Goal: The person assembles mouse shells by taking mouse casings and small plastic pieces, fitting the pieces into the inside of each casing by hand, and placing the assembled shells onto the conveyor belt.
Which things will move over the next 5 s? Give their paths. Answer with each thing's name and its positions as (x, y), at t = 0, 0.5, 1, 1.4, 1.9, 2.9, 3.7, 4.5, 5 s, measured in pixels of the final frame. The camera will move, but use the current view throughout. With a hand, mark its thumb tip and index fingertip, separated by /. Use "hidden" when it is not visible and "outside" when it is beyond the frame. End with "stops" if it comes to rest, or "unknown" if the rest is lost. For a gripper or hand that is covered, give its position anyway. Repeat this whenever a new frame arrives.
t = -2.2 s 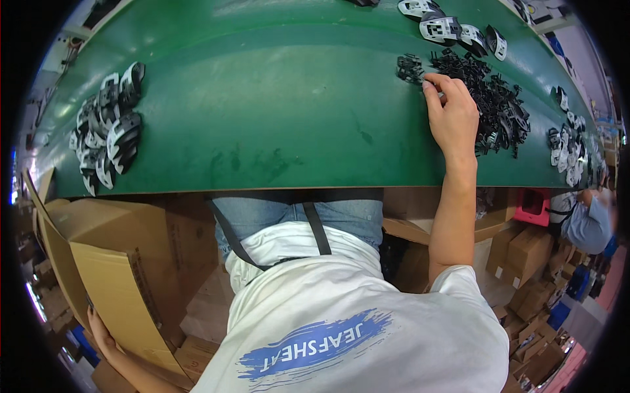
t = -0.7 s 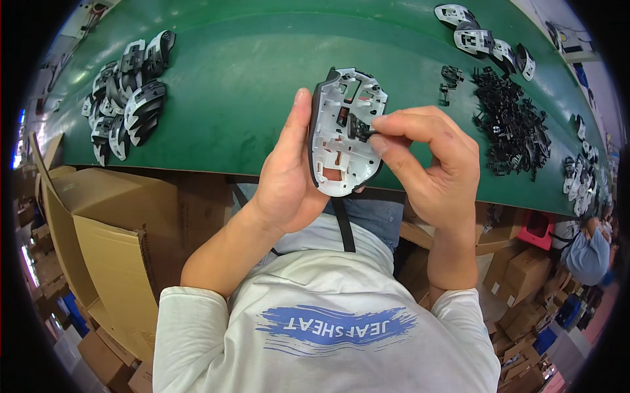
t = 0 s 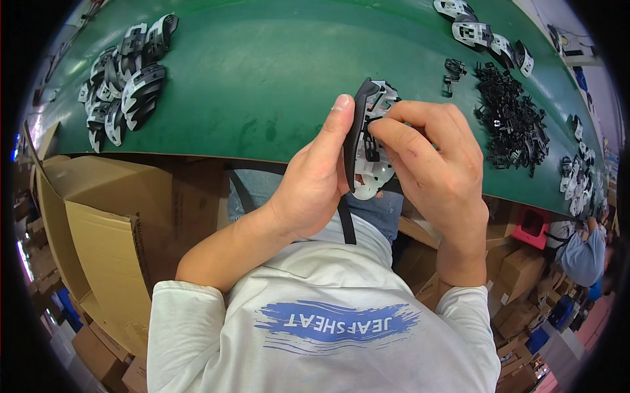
black and grey mouse shell: (370, 138) (374, 144) (374, 152) (384, 144) (390, 154) (383, 137) (341, 143) (82, 271) hidden
black and grey mouse shell: (472, 34) (472, 34) (472, 34) (472, 34) (472, 34) (472, 34) (472, 34) (472, 34) (461, 11)
small black plastic clip: (372, 142) (379, 146) (379, 147) (376, 139) (394, 144) (374, 142) (342, 138) hidden hidden
small black plastic clip: hidden hidden hidden hidden hidden hidden hidden (431, 84) (427, 124)
left hand: (331, 100)/(388, 116) (336, 105)/(390, 115) (351, 115)/(391, 124) (336, 103)/(402, 108) (349, 124)/(401, 116) (358, 153)/(358, 116) (324, 155)/(321, 117) (74, 266)/(69, 261) (445, 20)/outside
right hand: (394, 141)/(386, 127) (399, 145)/(406, 143) (392, 154)/(398, 154) (391, 157)/(397, 133) (393, 156)/(411, 144) (381, 160)/(402, 100) (368, 168)/(386, 90) (436, 90)/(441, 86) (435, 128)/(439, 124)

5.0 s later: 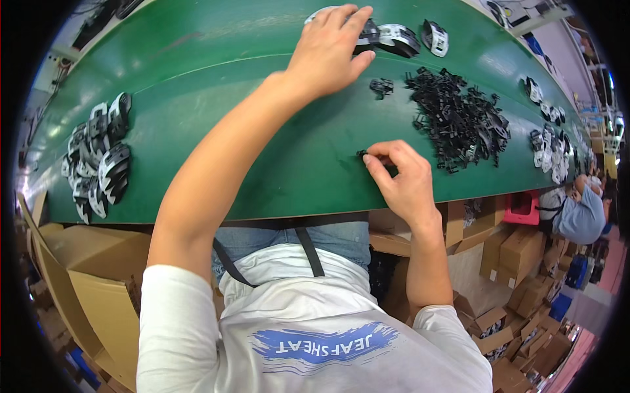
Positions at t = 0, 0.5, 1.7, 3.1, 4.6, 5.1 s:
black and grey mouse shell: (362, 34) (299, 72) (285, 181) (80, 297) hidden hidden
black and grey mouse shell: (319, 17) (319, 17) hidden hidden (287, 73) (305, 173)
small black plastic clip: (363, 155) (342, 168) (293, 174) hidden hidden hidden
small black plastic clip: (382, 87) (382, 87) (382, 87) (384, 89) (356, 186) (295, 178)
left hand: (362, 44)/(361, 12) (274, 47)/(312, 44) (239, 164)/(294, 149) (84, 308)/(72, 284) (248, 54)/(289, 47) (257, 169)/(303, 150)
right hand: (372, 156)/(375, 152) (350, 170)/(353, 166) (308, 177)/(320, 124) (391, 98)/(403, 83) (363, 187)/(361, 170) (307, 173)/(314, 170)

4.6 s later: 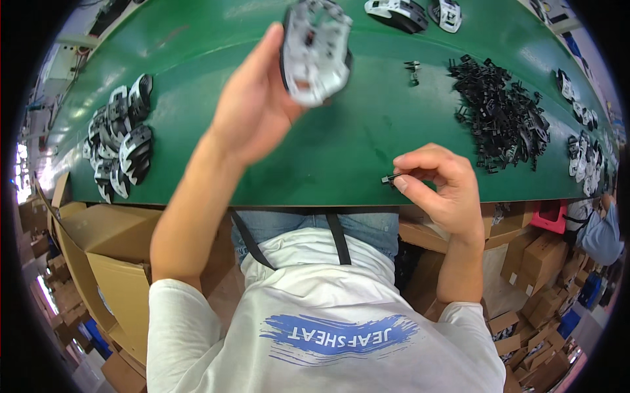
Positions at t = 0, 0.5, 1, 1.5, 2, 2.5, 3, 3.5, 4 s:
black and grey mouse shell: (316, 51) (328, 166) (339, 185) (348, 189) (342, 180) (341, 174) (80, 309) hidden hidden
black and grey mouse shell: (397, 13) (397, 13) (397, 13) (397, 13) (397, 13) (397, 13) (397, 13) (397, 13) (366, 4)
small black plastic clip: (391, 180) (321, 172) (334, 186) (347, 189) (335, 186) (339, 180) (76, 308) hidden hidden
small black plastic clip: (412, 72) (412, 72) (412, 72) (412, 72) (412, 72) (412, 72) (417, 66) (412, 91) (416, 145)
left hand: (270, 31)/(316, 22) (281, 158)/(334, 137) (301, 178)/(345, 160) (320, 197)/(346, 165) (327, 197)/(326, 162) (319, 192)/(316, 158) (85, 313)/(77, 306) (84, 272)/(68, 261) (367, 7)/outside
right hand: (398, 180)/(397, 162) (337, 164)/(345, 163) (347, 179)/(355, 173) (364, 181)/(375, 135) (347, 198)/(358, 146) (342, 191)/(349, 141) (413, 70)/(423, 49) (416, 94)/(421, 92) (424, 147)/(425, 144)

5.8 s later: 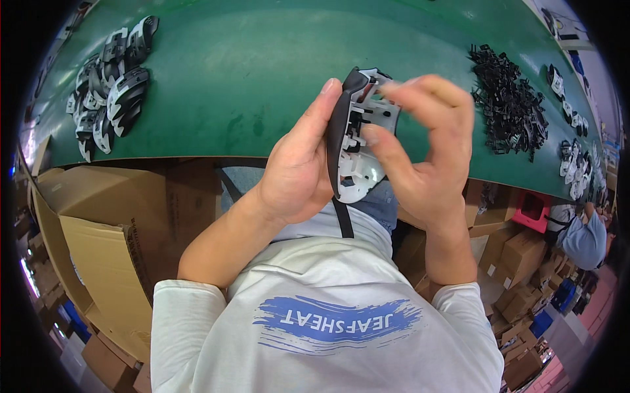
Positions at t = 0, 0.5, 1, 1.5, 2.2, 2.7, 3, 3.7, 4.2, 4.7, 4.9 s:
black and grey mouse shell: (361, 135) (366, 129) (371, 122) (351, 125) (66, 280) hidden hidden hidden hidden hidden hidden
black and grey mouse shell: outside outside outside outside outside outside outside (365, 83) (379, 115) (383, 124) (375, 124)
small black plastic clip: hidden hidden hidden hidden hidden (446, 89) (425, 107) (368, 85) (379, 112) (382, 120) (372, 123)
left hand: (319, 86)/(377, 92) (353, 149)/(362, 107) (349, 140)/(345, 96) (329, 145)/(330, 98) (63, 283)/(60, 280) (238, 16)/outside outside (303, 74)/(369, 69) (340, 101)/(381, 90) (344, 120)/(369, 94) (359, 138)/(369, 102)
right hand: (373, 128)/(391, 89) (380, 123)/(392, 77) (367, 145)/(396, 81) (356, 143)/(378, 82) (482, 100)/(487, 89) (450, 102)/(450, 93) (437, 114)/(441, 107) (388, 88)/(403, 73) (392, 114)/(398, 112) (400, 114)/(408, 71) (387, 127)/(397, 79)

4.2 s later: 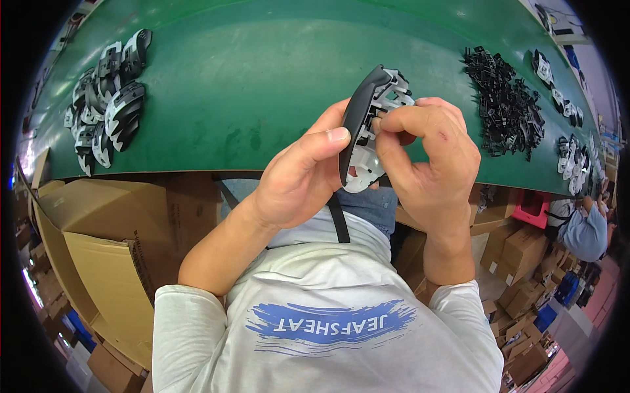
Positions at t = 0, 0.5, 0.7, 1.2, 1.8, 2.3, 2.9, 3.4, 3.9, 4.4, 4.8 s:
black and grey mouse shell: (372, 128) (377, 136) (369, 135) (367, 132) (224, 179) (90, 298) hidden hidden hidden hidden hidden
black and grey mouse shell: (125, 106) (125, 106) (125, 106) (125, 106) (125, 106) (125, 106) (125, 106) (150, 78) (316, 93) (341, 146) (351, 157)
small black plastic clip: (371, 126) (374, 133) (366, 136) (359, 137) hidden hidden hidden hidden hidden hidden hidden
small black plastic clip: hidden hidden hidden hidden hidden hidden (409, 107) (428, 109) (437, 120) (420, 168) (355, 157)
left hand: (332, 118)/(374, 102) (337, 137)/(361, 106) (353, 151)/(362, 114) (343, 150)/(342, 117) (220, 198)/(201, 149) (87, 296)/(83, 296) (121, 107)/(94, 92) (159, 70)/(140, 61) (297, 59)/(316, 41) (310, 96)/(361, 98) (316, 107)/(372, 107)
right hand: (384, 127)/(390, 126) (393, 126)/(400, 82) (381, 139)/(388, 91) (366, 151)/(381, 93) (388, 172)/(402, 104) (476, 117)/(481, 111) (420, 110)/(419, 100) (438, 117)/(438, 107) (433, 127)/(439, 121) (421, 166)/(427, 161) (365, 151)/(369, 147)

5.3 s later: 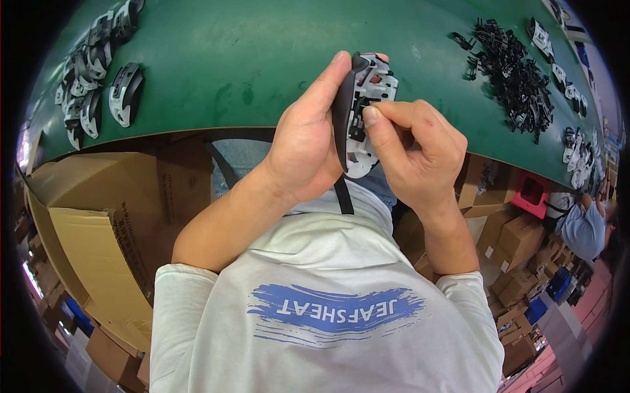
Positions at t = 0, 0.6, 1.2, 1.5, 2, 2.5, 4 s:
black and grey mouse shell: (363, 115) (375, 132) (375, 139) (377, 128) (355, 110) (366, 113) hidden
small black plastic clip: (358, 118) (370, 132) (373, 137) (378, 119) (349, 114) (359, 116) hidden
left hand: (324, 61)/(384, 60) (347, 74)/(403, 80) (350, 77)/(405, 95) (362, 126)/(376, 97) (338, 128)/(339, 84) (340, 131)/(345, 88) (135, 90)/(107, 80)
right hand: (372, 114)/(380, 113) (381, 133)/(387, 124) (392, 128)/(398, 81) (400, 105)/(401, 71) (357, 137)/(367, 74) (363, 133)/(383, 71) (418, 58)/(421, 41)

